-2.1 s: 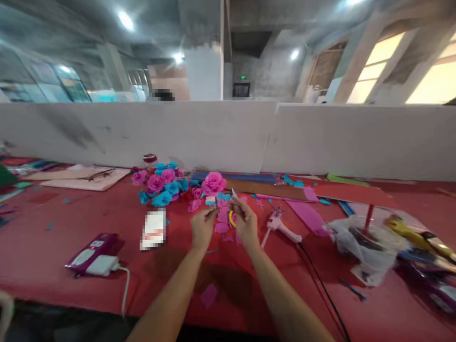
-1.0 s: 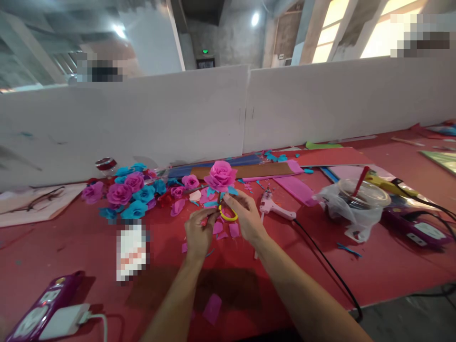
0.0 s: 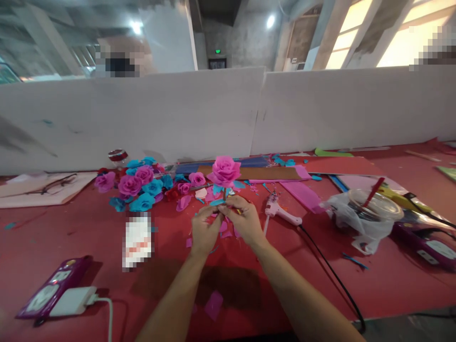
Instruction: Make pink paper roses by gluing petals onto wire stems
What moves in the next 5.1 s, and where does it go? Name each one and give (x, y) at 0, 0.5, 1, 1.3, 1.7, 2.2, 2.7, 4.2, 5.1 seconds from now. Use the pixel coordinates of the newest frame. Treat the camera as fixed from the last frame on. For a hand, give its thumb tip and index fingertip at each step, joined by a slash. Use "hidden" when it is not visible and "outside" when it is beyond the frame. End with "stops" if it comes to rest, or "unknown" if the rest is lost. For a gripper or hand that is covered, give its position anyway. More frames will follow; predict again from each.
pink paper rose on a wire stem: (224, 174) (243, 160) (234, 160) (236, 161) (240, 162) (217, 165) (174, 168) (156, 197) (165, 192)
brown crepe paper strip: (210, 282) (210, 282) (210, 282) (210, 282) (210, 282) (210, 282) (210, 282) (199, 263) (215, 305)
left hand: (223, 210)/(225, 210) (221, 206)/(231, 212) (233, 221)/(232, 213) (234, 222)/(231, 213) (228, 214)/(228, 211) (229, 216)/(229, 214) (209, 202)/(210, 198) (164, 251)/(167, 247) (188, 247)/(192, 238)
right hand: (220, 208)/(220, 210) (231, 198)/(229, 198) (229, 199)/(229, 201) (230, 199)/(231, 200) (231, 198)/(232, 199) (223, 203)/(222, 203) (210, 215)/(214, 222) (229, 263)/(227, 264) (229, 281)/(221, 266)

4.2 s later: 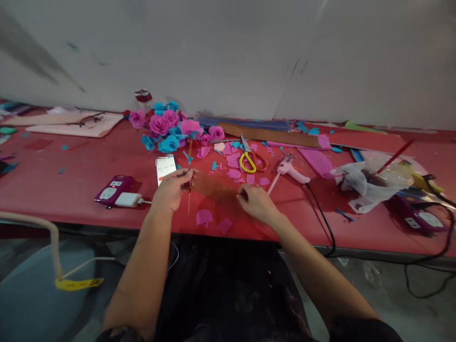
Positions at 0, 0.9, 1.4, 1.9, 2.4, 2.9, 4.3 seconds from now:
pink paper rose on a wire stem: (190, 129) (200, 125) (209, 115) (261, 105) (196, 126) stops
brown crepe paper strip: (217, 193) (233, 209) (233, 209) (230, 209) (228, 203) stops
left hand: (196, 173)/(196, 173) (216, 171)/(217, 169) (226, 164)/(228, 164) (233, 165)/(231, 166) (235, 155)/(229, 149) (237, 156)/(237, 153) (233, 151)/(232, 150)
right hand: (241, 197)/(239, 197) (243, 200)/(238, 192) (230, 184)/(226, 183) (260, 168)/(258, 169) (244, 156)/(242, 157) stops

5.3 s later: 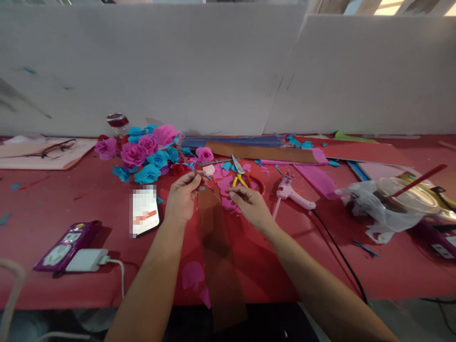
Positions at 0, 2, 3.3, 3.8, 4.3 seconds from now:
pink paper rose on a wire stem: (166, 137) (187, 177) (177, 162) (185, 163) (178, 167)
left hand: (203, 177)/(204, 174) (205, 181)/(205, 178) (181, 178)/(185, 177) (186, 180)/(190, 187) (189, 178)/(190, 181)
right hand: (229, 195)/(225, 194) (216, 188)/(210, 180) (231, 181)/(226, 184) (228, 183)/(226, 194) (229, 182)/(225, 186)

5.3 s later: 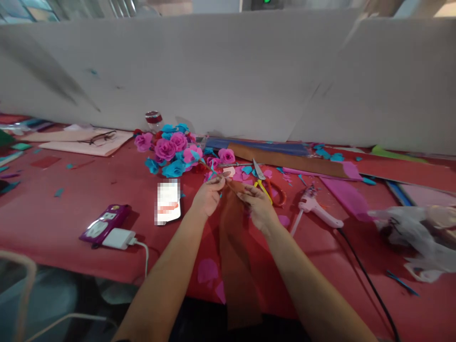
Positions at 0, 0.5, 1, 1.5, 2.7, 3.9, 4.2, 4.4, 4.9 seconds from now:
pink paper rose on a wire stem: (192, 155) (177, 167) (176, 162) (184, 160) (191, 149) (199, 145) (196, 146) stops
left hand: (226, 179)/(226, 179) (228, 178)/(227, 177) (226, 177)/(225, 179) (230, 179)/(228, 179) (234, 181)/(232, 182) (239, 192)/(238, 188) stops
right hand: (237, 195)/(241, 186) (242, 196)/(245, 184) (242, 195)/(242, 185) (245, 190)/(245, 185) (240, 195)/(239, 195) (241, 195)/(236, 194) stops

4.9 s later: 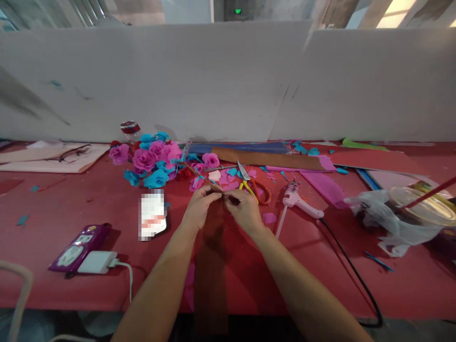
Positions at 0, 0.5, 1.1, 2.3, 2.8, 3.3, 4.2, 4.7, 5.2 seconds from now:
pink paper rose on a wire stem: (172, 154) (180, 151) (187, 161) (186, 148) (187, 148) (159, 153) (160, 156) (163, 168) (175, 147)
brown crepe paper strip: (212, 263) (209, 267) (208, 266) (204, 266) (205, 266) (209, 259) (215, 256) (210, 257) (206, 256)
left hand: (224, 194)/(223, 192) (224, 194)/(224, 194) (225, 196)/(223, 196) (225, 195)/(224, 191) (225, 196)/(224, 186) (218, 188)/(215, 183) (219, 188)/(215, 177) (220, 191)/(218, 186) (221, 191)/(217, 175)
right hand: (227, 200)/(220, 198) (224, 200)/(223, 200) (222, 201)/(225, 202) (224, 204)/(224, 205) (225, 207)/(225, 206) (227, 198)/(228, 191) (227, 194)/(223, 194) (227, 196)/(222, 196) (225, 200)/(221, 201)

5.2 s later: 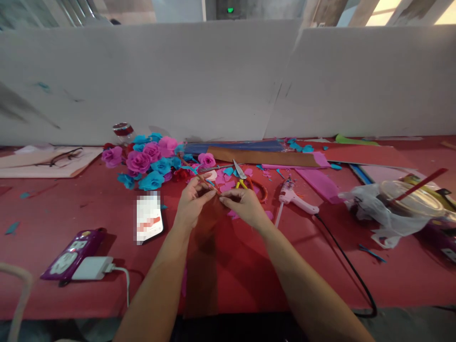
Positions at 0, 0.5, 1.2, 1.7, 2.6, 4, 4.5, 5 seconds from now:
pink paper rose on a wire stem: (168, 148) (160, 151) (150, 158) (151, 163) (154, 153) (159, 145) (216, 108) (205, 120)
brown crepe paper strip: (203, 256) (202, 256) (206, 251) (207, 251) (200, 246) (197, 240) (208, 213) (213, 201)
left hand: (217, 191)/(213, 175) (217, 192)/(213, 181) (213, 188)/(207, 174) (211, 187)/(205, 176) (211, 187)/(206, 178) (214, 188)/(213, 176) (217, 198)/(219, 189) (221, 175)/(220, 169)
right hand: (221, 199)/(217, 201) (219, 201)/(220, 200) (221, 196)/(222, 197) (220, 197)/(220, 194) (221, 199)/(219, 193) (219, 198)/(216, 196) (233, 186)/(231, 183) (227, 189)/(224, 191)

